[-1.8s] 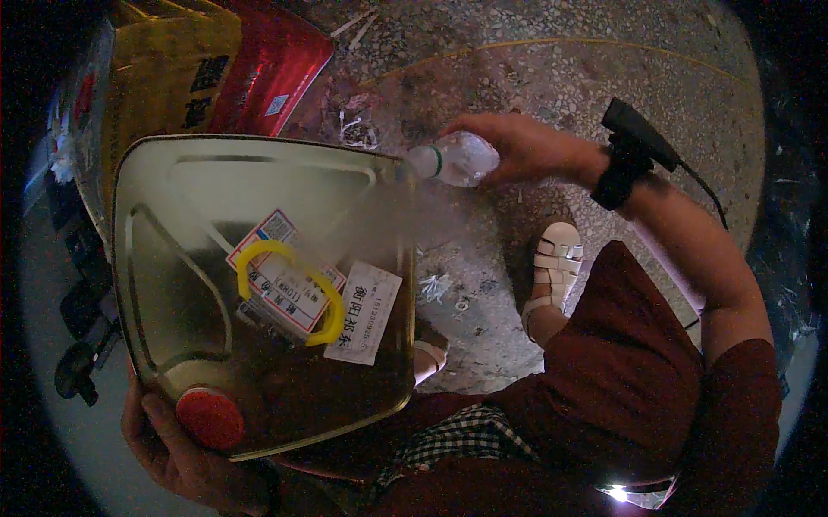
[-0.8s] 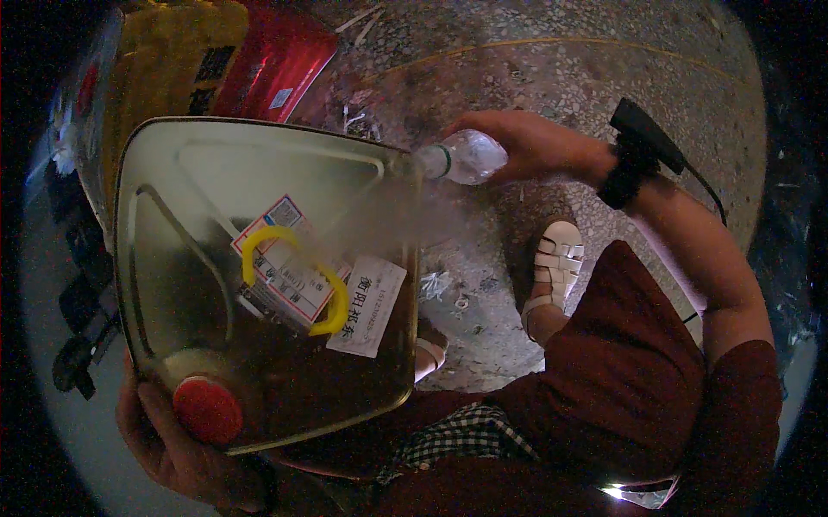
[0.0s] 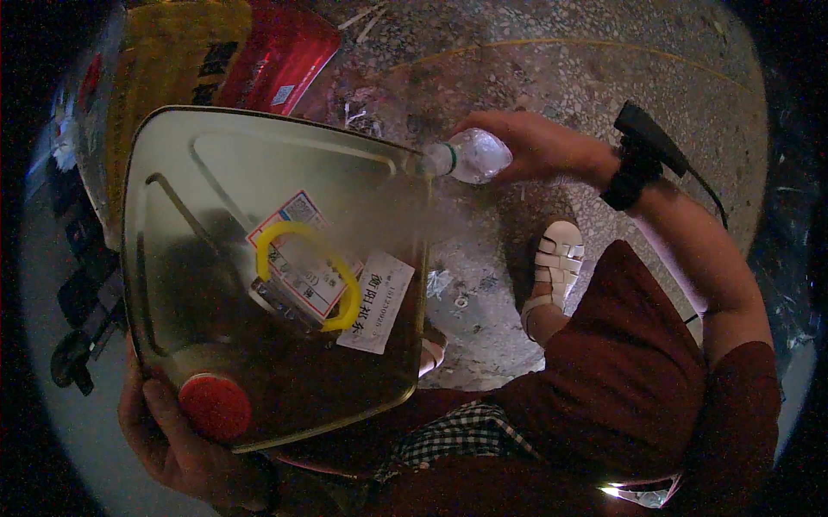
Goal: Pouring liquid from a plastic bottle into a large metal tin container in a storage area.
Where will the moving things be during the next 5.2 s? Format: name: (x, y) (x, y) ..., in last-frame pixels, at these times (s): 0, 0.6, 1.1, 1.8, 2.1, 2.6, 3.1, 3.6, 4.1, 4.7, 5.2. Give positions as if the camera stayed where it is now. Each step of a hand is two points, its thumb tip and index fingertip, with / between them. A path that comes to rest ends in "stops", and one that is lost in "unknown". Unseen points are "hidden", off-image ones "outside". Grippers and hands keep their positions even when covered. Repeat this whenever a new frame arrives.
metal tin with yellow handle and red cap: (279, 274) (277, 274) (278, 274) (273, 281) (268, 287) (265, 295) (274, 280) (276, 272) (276, 271) (274, 280) (265, 288)
small clear plastic bottle: (471, 156) (472, 150) (473, 150) (469, 164) (464, 170) (459, 173) (467, 161) (472, 152) (472, 154) (471, 159) (463, 160)
left hand: (145, 389)/(133, 361) (143, 393)/(132, 361) (143, 390)/(134, 360) (142, 398)/(131, 366) (144, 403)/(133, 375) (150, 408)/(137, 387) (143, 398)/(133, 365) (140, 387)/(128, 350) (142, 387)/(132, 352) (144, 390)/(132, 359) (147, 404)/(135, 378)
right hand: (494, 181)/(457, 133) (493, 169)/(459, 122) (493, 168)/(462, 123) (496, 189)/(458, 140) (490, 193)/(451, 143) (482, 199)/(440, 146) (489, 189)/(449, 140) (493, 172)/(460, 127) (494, 173)/(460, 127) (492, 181)/(456, 134) (485, 183)/(444, 136)

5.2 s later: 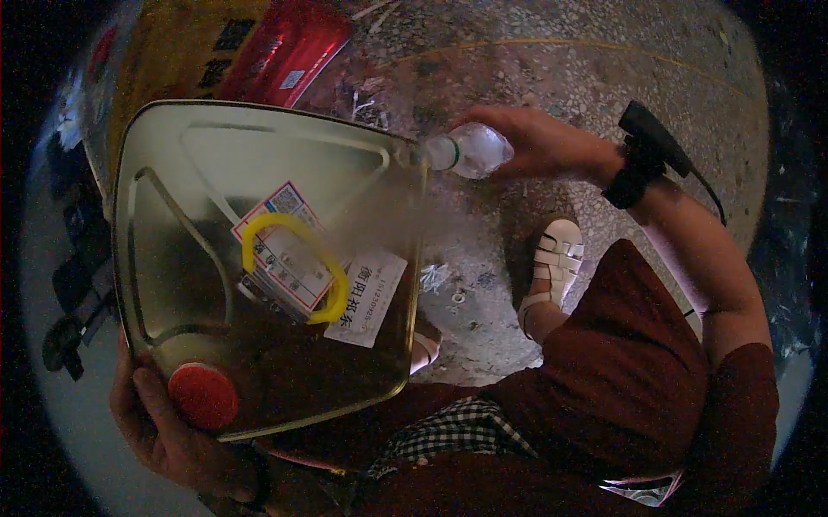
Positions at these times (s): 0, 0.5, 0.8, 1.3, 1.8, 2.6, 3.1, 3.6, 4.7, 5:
metal tin with yellow handle and red cap: (268, 266) (270, 266) (269, 268) (270, 266) (261, 264) (260, 282) (291, 273) (299, 284) (317, 295) (309, 289)
small clear plastic bottle: (472, 151) (475, 151) (472, 156) (440, 116) (391, 200) (221, 331) (209, 211) (255, 231) (429, 89) (432, 67)
left hand: (135, 379)/(126, 351) (139, 375)/(130, 348) (139, 380)/(129, 353) (145, 383)/(138, 358) (146, 379)/(138, 353) (195, 381)/(186, 368) (218, 369)/(213, 360) (227, 364)/(225, 356) (249, 367)/(246, 362) (248, 367)/(247, 358)
right hand: (493, 176)/(455, 127) (493, 169)/(462, 126) (496, 185)/(455, 135) (472, 163)/(424, 82) (473, 205)/(392, 139) (365, 303)/(277, 228) (353, 164)/(252, 73) (363, 181)/(282, 140) (471, 102)/(442, 59) (473, 94)/(450, 45)

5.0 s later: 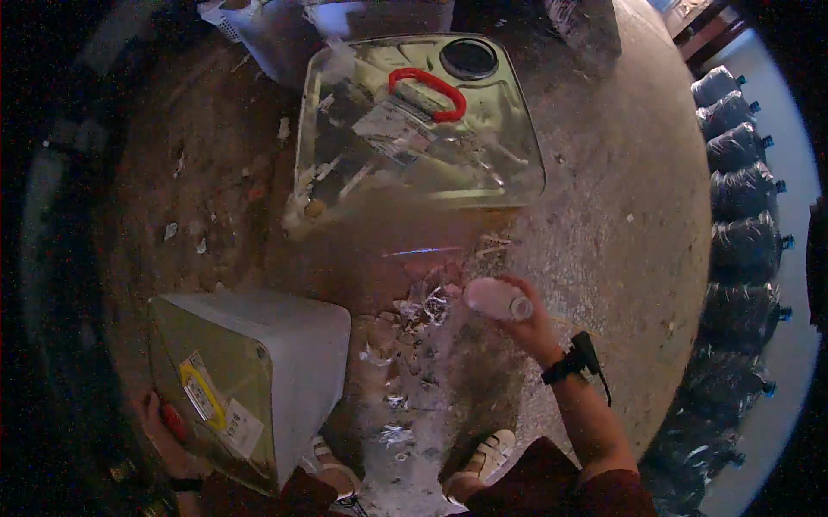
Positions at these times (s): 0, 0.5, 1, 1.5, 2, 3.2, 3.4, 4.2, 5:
metal tin with yellow handle and red cap: (252, 377) (240, 378) (243, 377) (246, 373) (255, 378) (206, 381) (206, 381) (234, 387) (232, 385)
small clear plastic bottle: (495, 299) (503, 292) (514, 277) stops
left hand: (151, 400)/(152, 388) (153, 411)/(143, 393) (148, 404)/(141, 386) (151, 398)/(142, 384) (162, 403)/(154, 391) (192, 446)/(202, 418) (220, 430)/(232, 403) (215, 409)/(227, 415) (206, 407)/(204, 429)
right hand: (494, 323)/(505, 281) (493, 317)/(515, 260) (504, 298)/(525, 251) (554, 303)/(572, 269) (534, 393)/(538, 373) outside outside outside outside

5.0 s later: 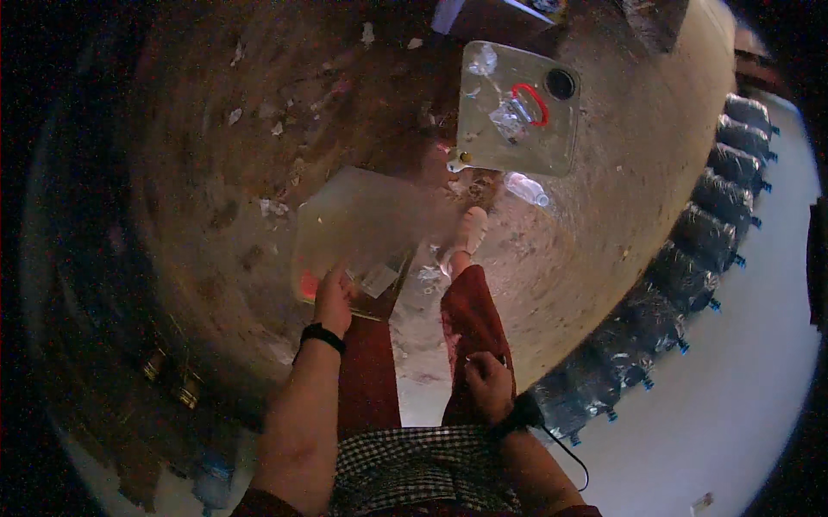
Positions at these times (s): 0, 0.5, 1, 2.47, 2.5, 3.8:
metal tin with yellow handle and red cap: (357, 243) (334, 297) (405, 303) (595, 108) (595, 108) (485, 171)
left hand: (342, 261)/(340, 278) (310, 320)/(307, 335) (292, 450)/(281, 469) outside outside (391, 104)/(384, 107)
right hand: (470, 366)/(473, 358) (466, 359)/(469, 351) (523, 332)/(522, 322) (595, 305)/(581, 287) (602, 301)/(586, 283) (616, 318)/(587, 310)

